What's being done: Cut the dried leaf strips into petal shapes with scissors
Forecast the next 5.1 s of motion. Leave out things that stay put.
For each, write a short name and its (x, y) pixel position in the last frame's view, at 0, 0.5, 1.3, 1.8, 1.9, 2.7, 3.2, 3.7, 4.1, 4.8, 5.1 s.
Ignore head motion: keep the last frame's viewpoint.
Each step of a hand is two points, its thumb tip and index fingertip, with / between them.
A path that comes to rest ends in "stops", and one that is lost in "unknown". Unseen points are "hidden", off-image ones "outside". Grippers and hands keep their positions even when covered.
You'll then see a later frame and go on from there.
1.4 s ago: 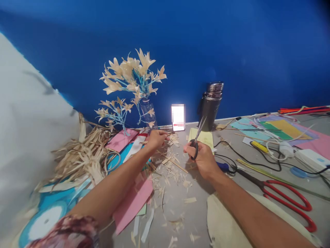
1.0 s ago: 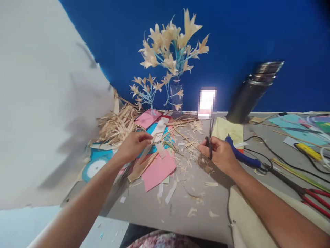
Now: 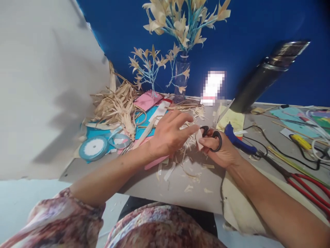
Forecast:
black-handled scissors: (212, 132) (212, 128) (193, 140) (193, 139) (193, 140) (193, 140) (198, 135) (209, 125) (207, 125) (206, 127) (206, 127)
pale dried leaf strip: (199, 139) (195, 128) (181, 118) (181, 118) (181, 118) (182, 121) (186, 132) (181, 127) hidden hidden hidden
left hand: (190, 128)/(198, 127) (200, 132)/(198, 133) (185, 117)/(178, 124) (185, 119)/(179, 124) (185, 118)/(179, 124) (188, 124)/(183, 127) (189, 135)/(184, 137) (178, 131)/(179, 132) (178, 129)/(179, 133) (179, 128)/(179, 132) (185, 129)/(183, 131)
right hand: (199, 138)/(199, 135) (197, 138)/(201, 133) (191, 145)/(193, 156) (189, 146)/(195, 158) (189, 146)/(196, 158) (189, 146)/(198, 159) (193, 142)/(202, 154) (197, 132)/(200, 134) stops

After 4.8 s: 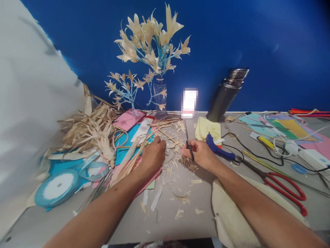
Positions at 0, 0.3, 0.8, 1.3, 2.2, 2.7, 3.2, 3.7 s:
black-handled scissors: (188, 143) (188, 143) (192, 140) (191, 143) (192, 143) (198, 138) (202, 135) (200, 136)
pale dried leaf strip: hidden hidden (178, 148) (176, 149) (180, 157) (182, 153) (183, 148) (182, 151)
left hand: (164, 147)/(164, 150) (169, 147)/(168, 148) (175, 147)/(176, 150) (177, 152)/(175, 149) (178, 161)/(177, 160) (177, 163)/(177, 162) (184, 160)/(183, 157) (175, 148)/(175, 154)
right hand: (179, 152)/(183, 152) (181, 151)/(184, 150) (182, 149)/(184, 144) (183, 152)/(185, 148) (182, 155)/(183, 150) (187, 148)/(189, 145) (190, 143)/(192, 141) (188, 146)/(190, 143)

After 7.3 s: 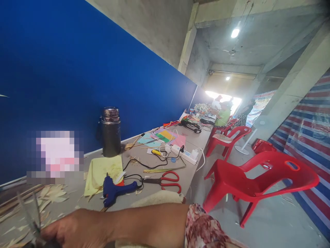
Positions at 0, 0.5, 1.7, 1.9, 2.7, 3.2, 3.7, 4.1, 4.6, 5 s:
black-handled scissors: hidden (51, 238) outside outside outside outside outside outside outside outside

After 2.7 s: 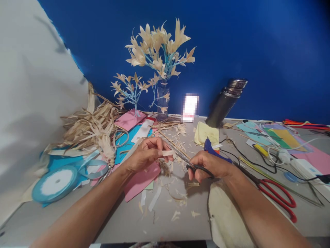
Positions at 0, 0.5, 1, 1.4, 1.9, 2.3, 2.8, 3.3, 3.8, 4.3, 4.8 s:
black-handled scissors: (190, 164) (189, 164) (189, 168) (189, 170) (178, 157) (178, 159) (176, 161) (177, 163) (176, 162) (177, 163) (189, 153)
pale dried leaf strip: (168, 153) (168, 153) (166, 156) (166, 160) (164, 136) (170, 143) (166, 145) (166, 146) (166, 147) (165, 150) (176, 157)
left hand: (165, 154)/(160, 155) (164, 155)/(159, 156) (163, 157)/(158, 156) (163, 160)/(158, 159) (170, 145)/(165, 148) (176, 151)/(170, 154) (169, 145)/(165, 150) (169, 148)/(166, 152) (168, 149)/(166, 151) (167, 150)/(164, 152) (176, 153)/(172, 155)
right hand: (191, 180)/(192, 182) (192, 182)/(193, 182) (191, 184)/(195, 185) (190, 185)/(197, 188) (178, 167)/(174, 172) (174, 168)/(180, 180) (170, 172)/(179, 181) (175, 171)/(180, 183) (173, 171)/(180, 183) (174, 171)/(182, 182) (177, 163)/(179, 159)

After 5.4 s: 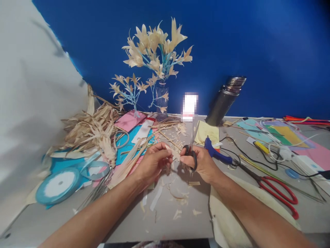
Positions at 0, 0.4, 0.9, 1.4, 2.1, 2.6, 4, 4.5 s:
black-handled scissors: (191, 149) (177, 161) (177, 163) (177, 164) (192, 149) (193, 146) (193, 150) (195, 147)
pale dried leaf strip: (169, 149) (161, 144) (161, 143) (162, 144) (174, 154) (179, 156) (179, 159) (180, 157)
left hand: (174, 152)/(169, 152) (163, 143)/(157, 145) (165, 144)/(159, 147) (162, 144)/(157, 145) (176, 154)/(170, 154) (179, 157)/(175, 160) (181, 161)/(176, 163) (182, 158)/(178, 160)
right hand: (179, 159)/(181, 157) (175, 169)/(178, 181) (172, 174)/(182, 183) (175, 172)/(179, 184) (179, 155)/(181, 152) (182, 154)/(183, 154) (180, 157)/(181, 154) (181, 154)/(184, 152)

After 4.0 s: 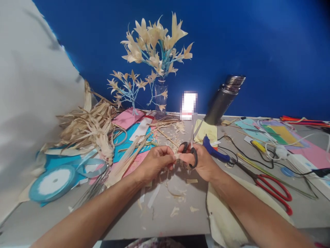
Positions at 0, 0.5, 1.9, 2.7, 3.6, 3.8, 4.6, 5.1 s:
black-handled scissors: (191, 147) (194, 144) (177, 156) (175, 159) (176, 161) (177, 161) (179, 158) (194, 147)
pale dried leaf strip: (177, 156) (178, 154) (164, 140) (163, 142) (163, 147) (163, 148) (166, 150) (176, 152)
left hand: (179, 158)/(174, 160) (180, 154)/(176, 157) (165, 139)/(160, 141) (164, 140)/(159, 142) (165, 144)/(160, 147) (165, 145)/(159, 148) (167, 147)/(163, 150) (170, 141)/(174, 153)
right hand: (178, 154)/(179, 151) (180, 151)/(182, 149) (176, 159)/(175, 172) (171, 167)/(180, 179) (175, 170)/(180, 181) (174, 171)/(182, 179) (173, 168)/(180, 174) (179, 154)/(181, 153)

